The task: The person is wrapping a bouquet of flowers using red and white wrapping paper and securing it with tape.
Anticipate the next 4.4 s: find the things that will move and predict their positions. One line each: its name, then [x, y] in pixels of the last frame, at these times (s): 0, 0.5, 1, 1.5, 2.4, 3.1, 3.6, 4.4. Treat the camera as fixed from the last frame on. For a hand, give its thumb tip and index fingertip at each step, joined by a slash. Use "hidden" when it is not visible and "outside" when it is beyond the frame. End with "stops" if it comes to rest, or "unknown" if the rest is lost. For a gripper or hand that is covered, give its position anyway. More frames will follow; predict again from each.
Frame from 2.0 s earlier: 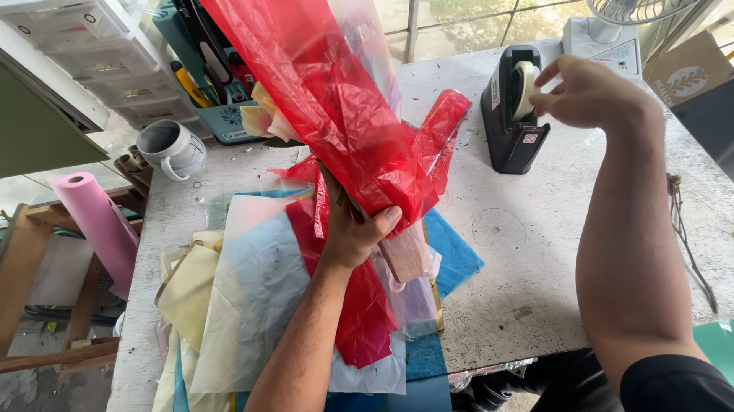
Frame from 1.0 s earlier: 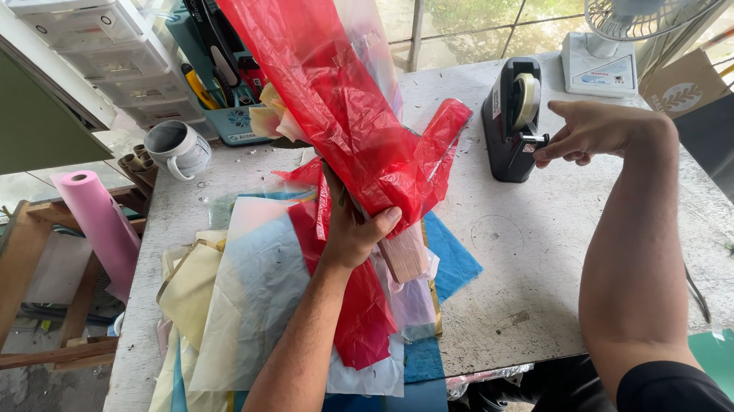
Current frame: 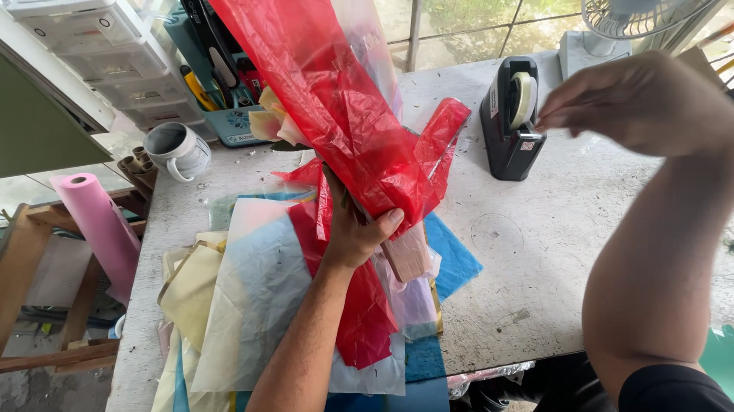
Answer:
flower bouquet in red and white wrapping: [344, 120] [343, 124] [339, 124] [332, 129] [324, 128] [322, 131] [319, 124] [323, 119]
piece of clear tape: [537, 126] [409, 189] [410, 187] [404, 189] [392, 169] [385, 169] hidden hidden
left hand: [393, 214]/[347, 147] [407, 229]/[358, 161] [399, 222]/[384, 185] [393, 224]/[384, 193] [390, 226]/[379, 193] [384, 231]/[377, 203] [385, 222]/[382, 190] [384, 188]/[302, 153]
right hand: [555, 124]/[544, 119] [427, 195]/[417, 193] [425, 187]/[410, 189] [414, 187]/[400, 177] [398, 191]/[390, 153] [389, 173]/[394, 163] [390, 220]/[383, 167] [395, 220]/[410, 163]

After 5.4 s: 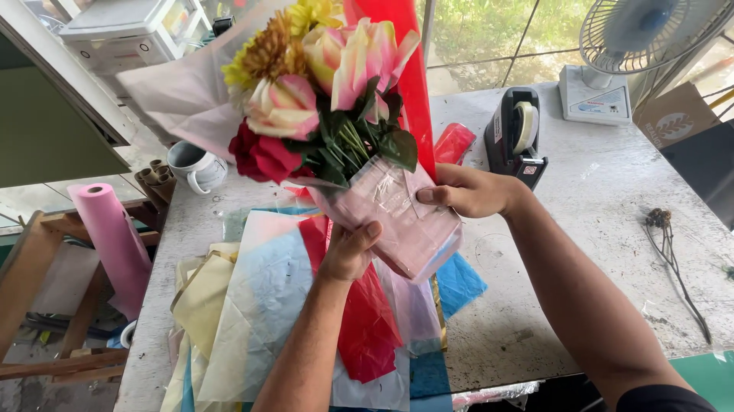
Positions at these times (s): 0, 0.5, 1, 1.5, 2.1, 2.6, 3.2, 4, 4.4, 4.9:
flower bouquet in red and white wrapping: [333, 126] [362, 126] [367, 132] [364, 135] [365, 132] [368, 133] [374, 134] [361, 133] [335, 129] [329, 132]
piece of clear tape: hidden hidden hidden hidden [537, 152] [535, 161] [542, 172] [457, 164] [433, 139] [416, 158]
left hand: [379, 224]/[373, 190] [386, 230]/[384, 201] [388, 240]/[390, 214] [393, 244]/[392, 205] [394, 244]/[395, 208] [398, 244]/[397, 209] [397, 243]/[397, 209] [385, 237]/[384, 192] [375, 235]/[364, 194] [387, 232]/[370, 191]
right hand: [426, 196]/[422, 205] [440, 210]/[436, 204] [495, 169]/[470, 155] [538, 139]/[537, 143] [544, 164]/[546, 134] [538, 190]/[560, 126] [547, 198]/[542, 193] [465, 163]/[455, 169] [440, 141]/[428, 154] [421, 160]/[417, 161]

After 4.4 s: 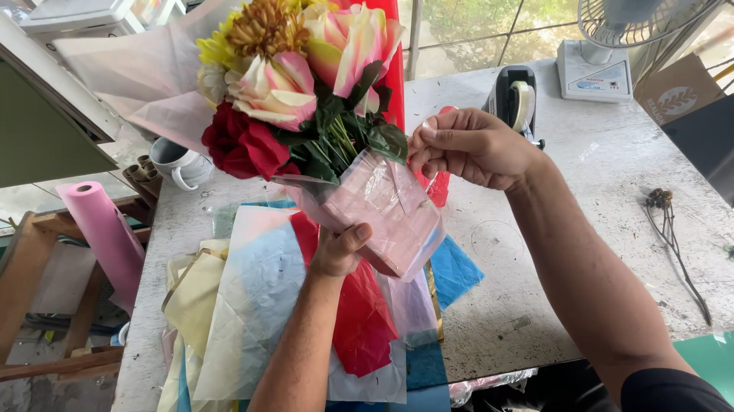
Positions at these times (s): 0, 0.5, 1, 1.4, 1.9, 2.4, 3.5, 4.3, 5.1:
flower bouquet in red and white wrapping: [321, 124] [314, 128] [313, 130] [302, 127] [305, 130] [309, 130] [302, 128] [342, 128] [433, 147]
piece of clear tape: [422, 132] [404, 152] [393, 158] [385, 158] [391, 159] [399, 161] [391, 157] hidden hidden
left hand: [367, 232]/[355, 190] [379, 229]/[360, 186] [384, 232]/[361, 192] [381, 229]/[358, 186] [386, 235]/[363, 195] [386, 239]/[362, 197] [347, 231]/[337, 172] [365, 244]/[358, 232] [351, 213]/[337, 231]
right hand: [429, 133]/[418, 147] [410, 154]/[406, 155] [395, 166]/[398, 151] [385, 167]/[386, 118] [387, 163]/[397, 147] [393, 167]/[406, 141] [398, 164]/[386, 164] [435, 234]/[400, 188] [419, 237]/[420, 210]

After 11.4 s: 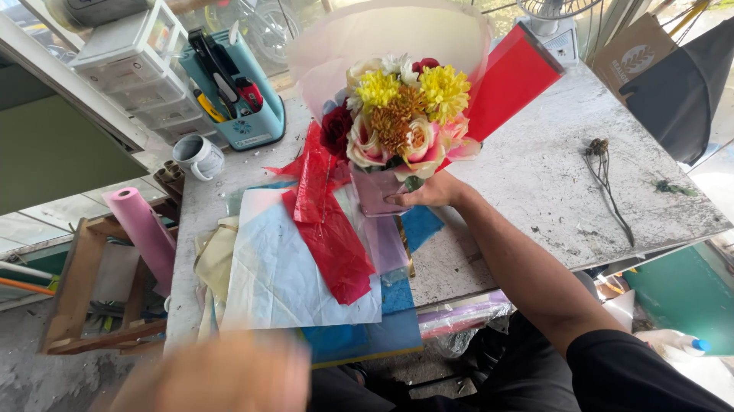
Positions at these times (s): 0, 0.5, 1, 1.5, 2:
flower bouquet in red and white wrapping: [401, 126] [404, 127] [410, 116] [411, 93] [414, 90]
folded red wrapping sheet: [313, 174] [317, 166] [279, 105] [319, 98] [322, 102]
right hand: [392, 202]/[389, 178] [398, 205]/[396, 183] [402, 199]/[399, 177] [394, 179]/[394, 164] [394, 178]/[394, 164]

